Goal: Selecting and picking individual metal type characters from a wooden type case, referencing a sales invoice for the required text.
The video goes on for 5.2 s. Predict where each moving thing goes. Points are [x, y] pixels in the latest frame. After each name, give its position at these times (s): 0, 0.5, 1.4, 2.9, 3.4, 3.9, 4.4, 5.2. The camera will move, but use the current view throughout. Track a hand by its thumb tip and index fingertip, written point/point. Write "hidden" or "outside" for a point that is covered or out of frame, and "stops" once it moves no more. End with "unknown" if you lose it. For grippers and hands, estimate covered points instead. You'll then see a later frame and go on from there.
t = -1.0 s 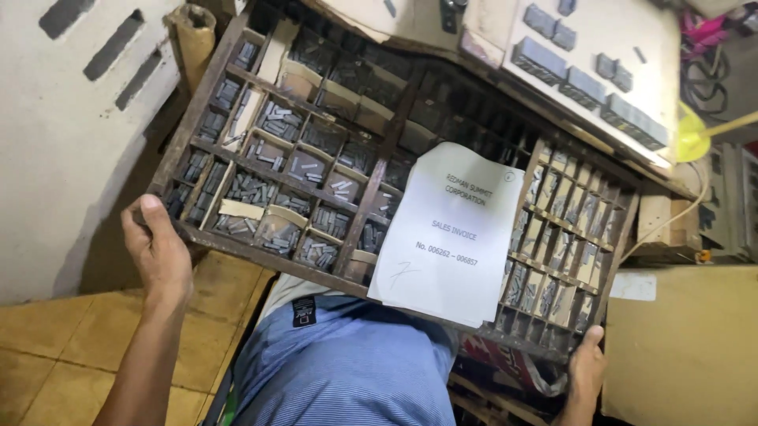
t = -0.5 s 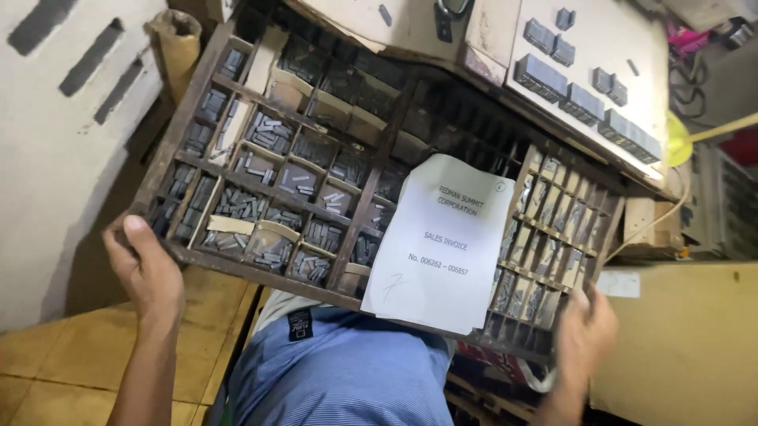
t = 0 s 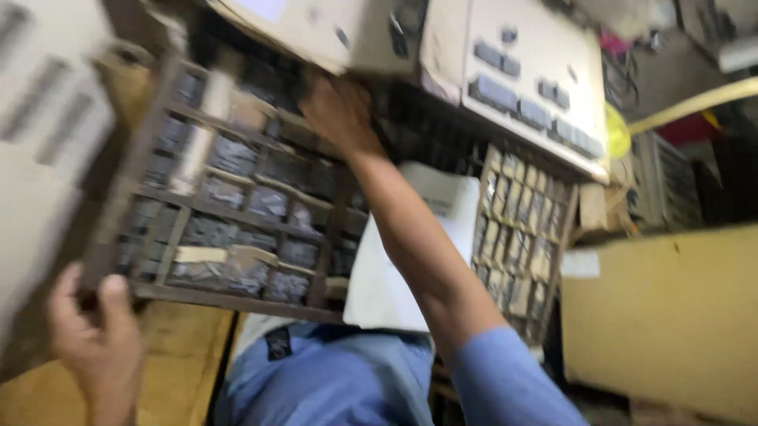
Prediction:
small metal type piece: hidden hidden [303, 158] [326, 287] [324, 284] [319, 289] [322, 291] [269, 265]
left hand: [111, 282]/[77, 266] [105, 281]/[110, 285] [115, 284]/[94, 298] [316, 301]/[318, 279] [319, 299]/[317, 276] [315, 296]/[313, 274] [317, 297]/[316, 278] [255, 263]/[253, 258]
right hand: [313, 99]/[308, 75] [305, 72]/[316, 91] [321, 160]/[318, 165] [346, 287]/[338, 285] [336, 296]/[329, 289] [333, 297]/[320, 288] [334, 295]/[322, 292] [338, 303]/[335, 294]

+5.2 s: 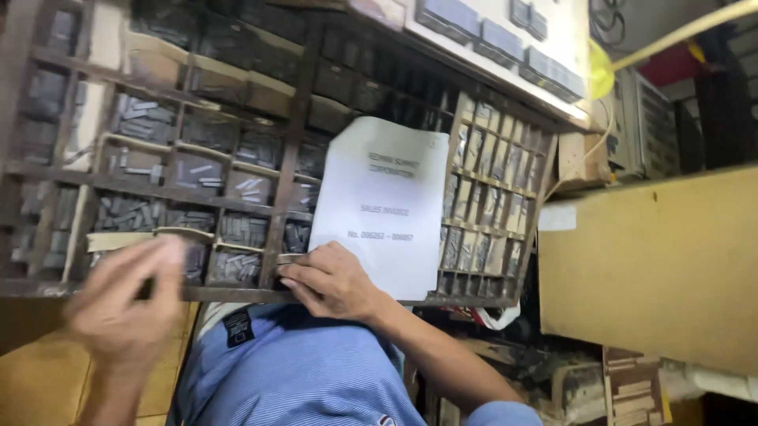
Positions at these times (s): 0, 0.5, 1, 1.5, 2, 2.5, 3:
small metal type piece: [192, 250] [157, 235] [159, 237] [161, 236] hidden hidden hidden
left hand: [177, 248]/[172, 243] [161, 235]/[135, 220] [163, 237]/[113, 212] [165, 239]/[118, 213] [162, 243]/[128, 221] [157, 256]/[163, 235] [152, 259]/[154, 235]
right hand: [284, 284]/[280, 274] [278, 284]/[280, 272] [278, 286]/[280, 274] [279, 285]/[282, 274] [278, 290]/[277, 277] [213, 225]/[209, 219] outside/[96, 10]

